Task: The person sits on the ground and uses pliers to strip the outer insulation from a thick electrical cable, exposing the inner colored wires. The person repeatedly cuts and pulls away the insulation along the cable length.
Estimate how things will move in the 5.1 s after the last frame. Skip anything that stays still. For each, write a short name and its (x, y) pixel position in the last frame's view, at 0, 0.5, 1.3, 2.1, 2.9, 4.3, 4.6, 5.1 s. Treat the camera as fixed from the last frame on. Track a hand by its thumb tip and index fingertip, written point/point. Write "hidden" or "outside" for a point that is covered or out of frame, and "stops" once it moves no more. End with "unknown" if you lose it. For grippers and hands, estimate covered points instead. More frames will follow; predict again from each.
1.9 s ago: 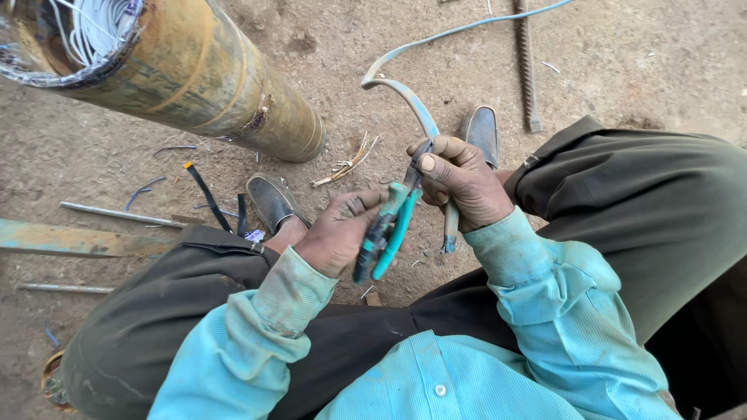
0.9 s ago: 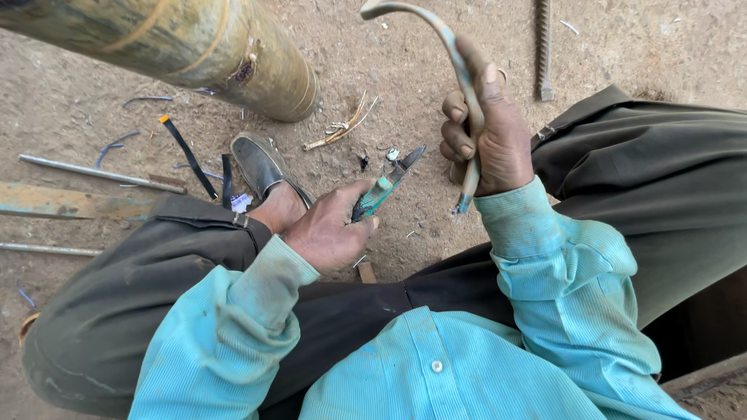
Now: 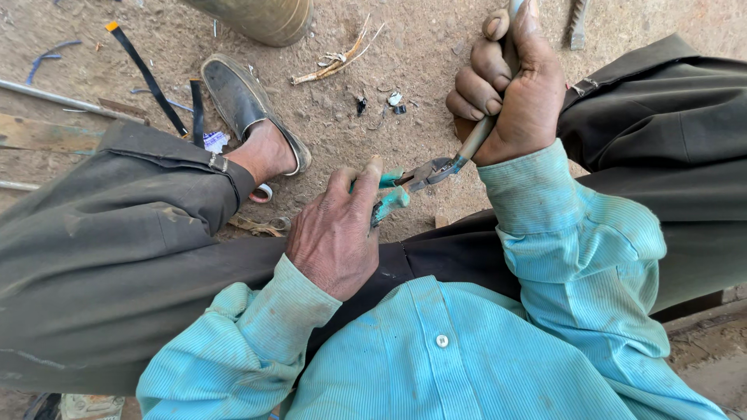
thick grey-blue electrical cable: (509, 58) (502, 61) (504, 53) (502, 54) (513, 42) (501, 38) stops
left hand: (369, 221)/(373, 157) (370, 213)/(372, 172) (401, 209)/(382, 198) (380, 210)/(374, 186) (404, 205)/(385, 197) (401, 203)/(380, 191) (392, 196)/(378, 189) (402, 204)/(387, 188)
right hand: (538, 6)/(499, 39) (526, 5)/(491, 41) outside/(496, 32) (526, 2)/(491, 37) outside/(503, 19) outside/(488, 19) outside/(488, 21) outside/(484, 29)

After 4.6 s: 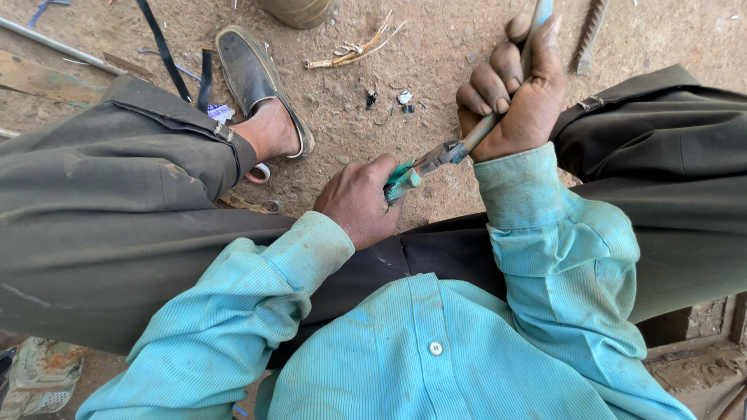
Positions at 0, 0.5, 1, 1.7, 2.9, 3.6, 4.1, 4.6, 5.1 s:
thick grey-blue electrical cable: (528, 56) (526, 58) (529, 59) (520, 65) (514, 65) (520, 65) (517, 71) (509, 66) (508, 69)
left hand: (403, 193)/(389, 184) (413, 201)/(399, 185) (408, 200)/(397, 169) (408, 204)/(392, 183) (416, 199)/(399, 176) (412, 195)/(396, 181) (408, 186)/(392, 169) (416, 199)/(400, 172) (408, 196)/(392, 184)
right hand: (561, 24)/(522, 38) (558, 17)/(517, 45) (564, 20)/(521, 41) (553, 24)/(509, 54) (545, 28)/(503, 54) (550, 30)/(510, 55) (536, 24)/(509, 57) (535, 23)/(502, 61) (537, 24)/(502, 65)

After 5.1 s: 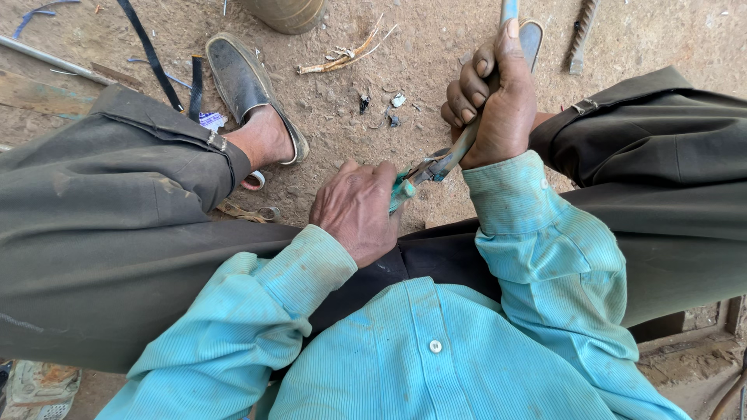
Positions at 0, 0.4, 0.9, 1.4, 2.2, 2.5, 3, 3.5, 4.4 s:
teal-handled cutting pliers: (405, 184) (401, 182) (407, 188) (412, 183) (402, 174) (392, 170) (386, 154) (402, 180) (406, 177)
left hand: (398, 203)/(382, 191) (401, 202)/(386, 194) (407, 208)/(392, 194) (407, 205)/(388, 185) (400, 195)/(387, 181) (404, 187)/(379, 182) (367, 173)/(353, 167) (398, 201)/(386, 180) (392, 205)/(379, 177)
right hand: (522, 30)/(489, 71) (532, 35)/(494, 68) (526, 34)/(489, 57) (518, 32)/(484, 60) (521, 36)/(484, 38) (537, 28)/(500, 59) (532, 28)/(496, 60) (536, 29)/(500, 61) (528, 33)/(490, 68)

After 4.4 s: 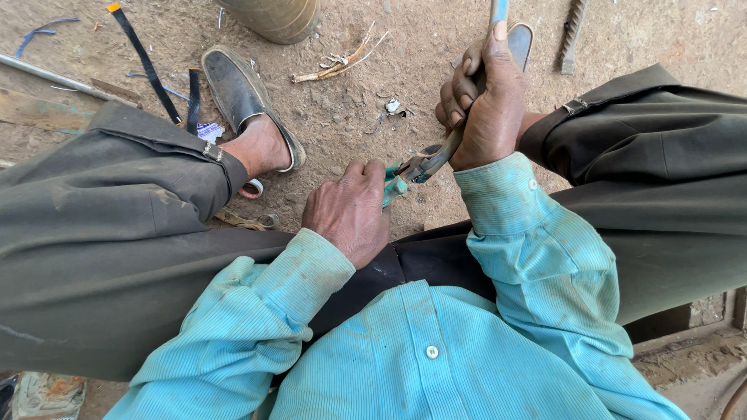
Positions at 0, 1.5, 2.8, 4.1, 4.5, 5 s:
teal-handled cutting pliers: (397, 180) (383, 168) (399, 172) (387, 165) (391, 168) (404, 176)
thick grey-blue electrical cable: (482, 77) (480, 69) (475, 70) (508, 67) (501, 64) (482, 62)
left hand: (384, 208)/(369, 181) (389, 185)/(370, 175) (387, 199)/(373, 181) (409, 187)/(392, 182) (393, 191)/(382, 161) (393, 203)/(381, 179)
right hand: (510, 32)/(475, 68) (514, 27)/(476, 66) (502, 28)/(465, 68) (537, 13)/(515, 54) (531, 17)/(494, 43) (516, 21)/(467, 58)

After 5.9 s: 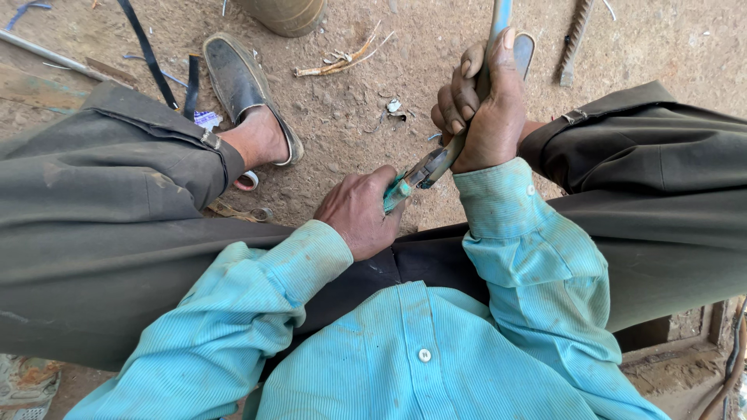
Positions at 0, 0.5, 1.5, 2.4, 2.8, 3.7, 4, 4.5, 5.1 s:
teal-handled cutting pliers: (402, 186) (392, 180) (391, 177) (392, 178) (390, 172) (394, 173) stops
left hand: (401, 205)/(386, 197) (406, 194)/(383, 192) (387, 200)/(365, 179) (393, 196)/(375, 191) (390, 188)/(370, 176) (383, 196)/(368, 169) (386, 195)/(370, 171) (388, 196)/(372, 179) (377, 192)/(371, 177)
right hand: (519, 38)/(472, 71) (515, 44)/(477, 67) (523, 38)/(489, 76) (525, 33)/(489, 73) (522, 38)/(487, 76) (517, 36)/(480, 80) stops

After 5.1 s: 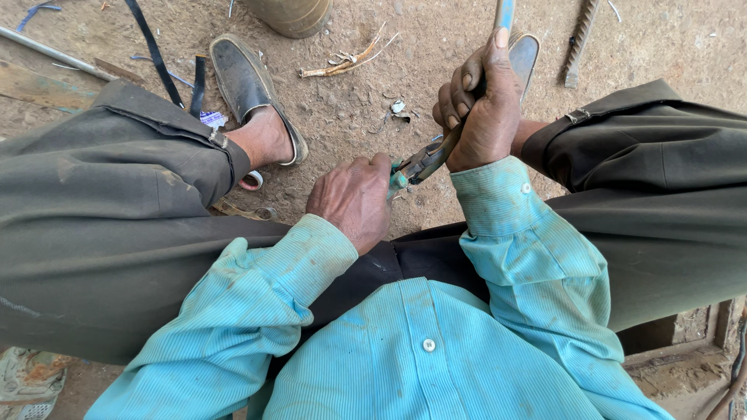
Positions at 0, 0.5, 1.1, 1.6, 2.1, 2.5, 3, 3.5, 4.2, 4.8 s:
teal-handled cutting pliers: (398, 176) (393, 175) (395, 177) (399, 175) (395, 174) (399, 181) (380, 167) (377, 168) (374, 156) (335, 181)
thick grey-blue electrical cable: (481, 84) (490, 80) (496, 79) (488, 84) (493, 81) (497, 76) (531, 65) (533, 65) (530, 69) (528, 54)
left hand: (377, 193)/(371, 178) (396, 190)/(385, 178) (390, 200)/(372, 180) (379, 199)/(370, 174) (393, 192)/(379, 181) (408, 201)/(399, 188) (404, 181)/(388, 187) (391, 187)/(375, 169) (386, 179)/(374, 171) (449, 210)/(445, 153)
right hand: (508, 41)/(475, 83) (519, 40)/(483, 78) (520, 37)/(487, 80) (513, 40)/(483, 85) (520, 39)/(485, 82) (528, 34)/(490, 80) (568, 25)/(528, 84) (580, 23)/(536, 76) (577, 22)/(531, 44) (557, 30)/(525, 23)

